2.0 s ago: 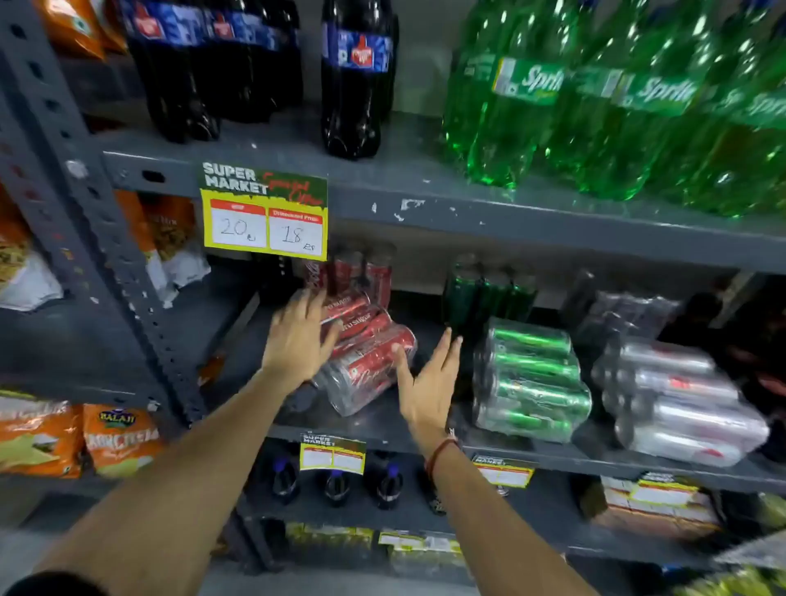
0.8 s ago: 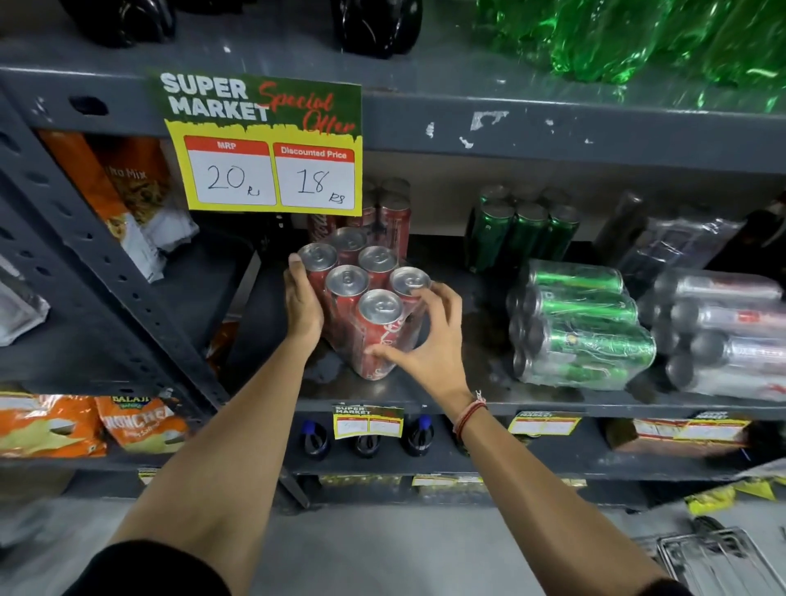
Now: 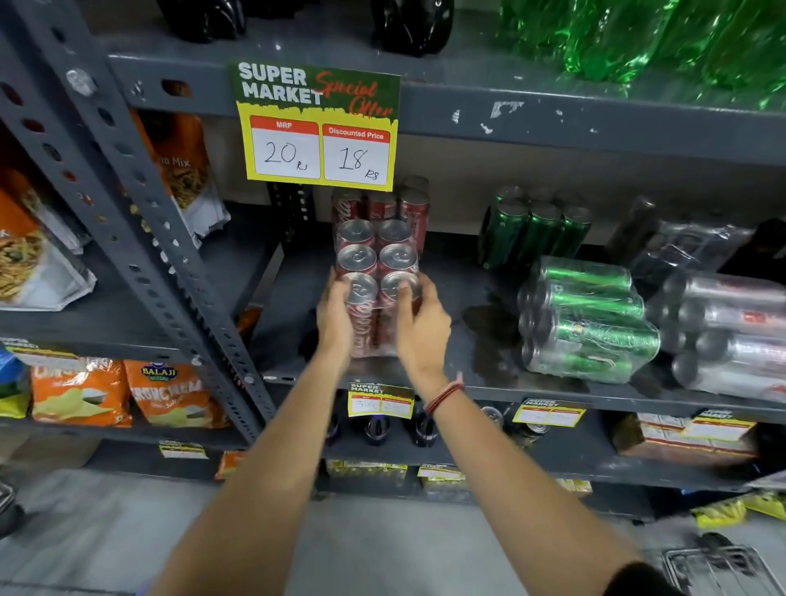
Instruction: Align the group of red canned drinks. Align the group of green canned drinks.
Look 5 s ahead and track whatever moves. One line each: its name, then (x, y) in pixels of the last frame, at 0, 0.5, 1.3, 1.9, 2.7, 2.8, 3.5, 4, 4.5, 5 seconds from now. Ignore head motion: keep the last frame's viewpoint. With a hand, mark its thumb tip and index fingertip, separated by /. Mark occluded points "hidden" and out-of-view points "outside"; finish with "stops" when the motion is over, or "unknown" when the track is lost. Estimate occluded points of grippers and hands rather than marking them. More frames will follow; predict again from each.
six-pack of red Coca-Cola cans: (376, 285) (369, 286) (367, 288) (327, 290) stops
six-pack of green cans: (587, 320) (587, 320) (587, 320) (590, 319) (574, 312) (553, 303) (521, 284) (509, 302) (546, 300) (559, 296)
left hand: (352, 280)/(362, 279) (379, 308)/(338, 318) (318, 267)/(339, 281) (564, 261)/(538, 233) (637, 242)/(580, 266) (596, 228)/(555, 249) (477, 243)/(497, 260) (535, 310)/(467, 325) (504, 267)/(492, 271) (491, 249)/(475, 249)
right hand: (404, 282)/(412, 274) (393, 238)/(413, 233) (392, 281)/(427, 274) (641, 320)/(657, 319) (604, 347)/(622, 330) (595, 331)/(611, 310) (542, 291)/(549, 278) (500, 255)/(505, 249) (582, 277)/(603, 278) (660, 262)/(658, 268)

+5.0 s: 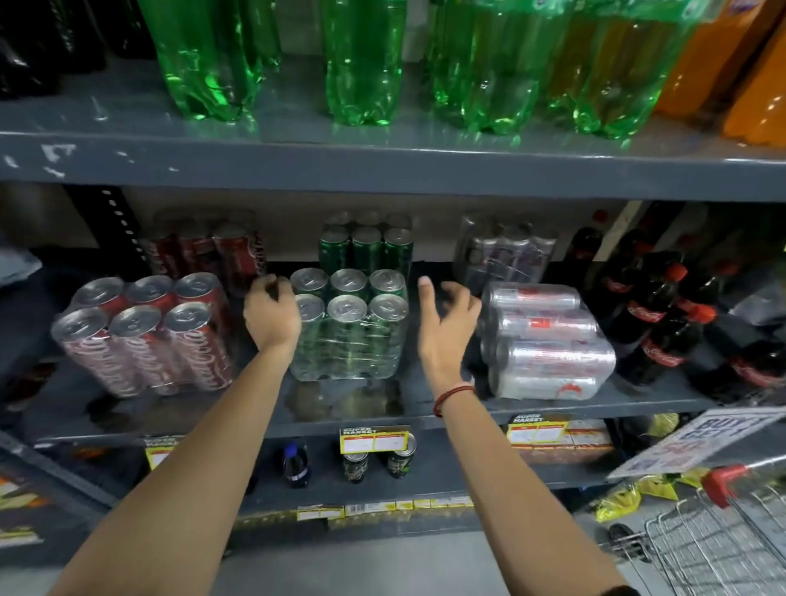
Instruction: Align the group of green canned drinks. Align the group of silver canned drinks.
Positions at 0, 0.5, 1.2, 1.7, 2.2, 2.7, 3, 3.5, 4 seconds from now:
six-pack of silver Diet Coke cans: (547, 340) (540, 342) (536, 340) (523, 326) (514, 322) (507, 318) (526, 318) (530, 315) (539, 325)
left hand: (280, 280)/(275, 280) (524, 273)/(517, 257) (576, 284)/(525, 279) (505, 254)/(497, 271) (456, 316)/(452, 317) (506, 303)/(457, 310) (485, 269)/(470, 278) (486, 342)/(460, 325) (506, 385)/(478, 333)
right hand: (424, 281)/(436, 285) (600, 324)/(611, 335) (590, 335)/(603, 342) (516, 332)/(538, 314) (554, 252)/(549, 258) (520, 264)/(520, 260) (573, 292)/(586, 291) (537, 363)/(560, 326) (559, 387)/(569, 350)

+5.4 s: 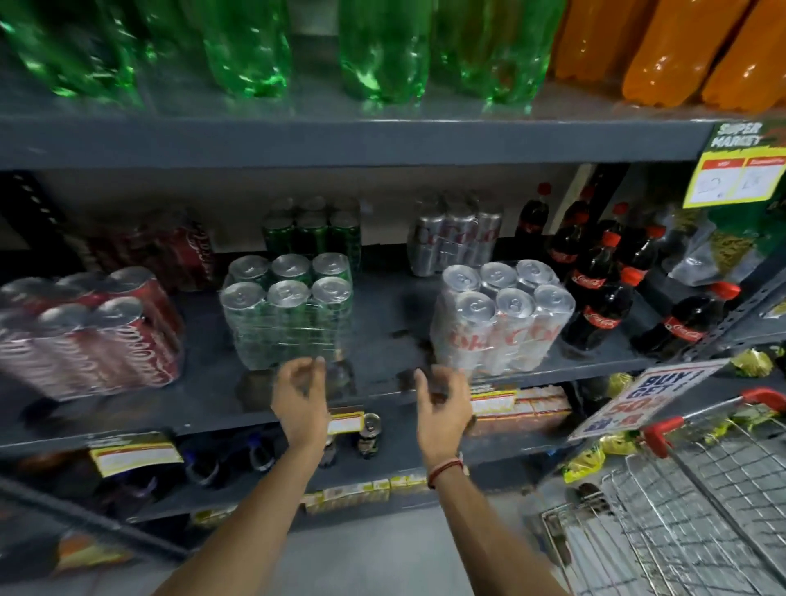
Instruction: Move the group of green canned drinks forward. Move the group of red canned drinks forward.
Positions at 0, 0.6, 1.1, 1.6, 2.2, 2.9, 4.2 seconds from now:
six-pack of red Coca-Cola cans: (92, 333) (92, 333) (92, 333) (92, 333) (92, 333) (163, 327) (166, 349)
six-pack of green cans: (289, 310) (298, 309) (318, 326) (318, 338) stops
left hand: (320, 360)/(313, 363) (286, 367)/(243, 325) (288, 389)/(253, 341) (286, 401)/(253, 355) (262, 400)/(242, 363) (91, 387)/(64, 362) (79, 430)/(49, 385)
right hand: (420, 372)/(429, 370) (314, 363)/(357, 317) (347, 381)/(383, 336) (350, 395)/(380, 348) (337, 404)/(368, 388) (126, 390)/(184, 339) (148, 420)/(188, 372)

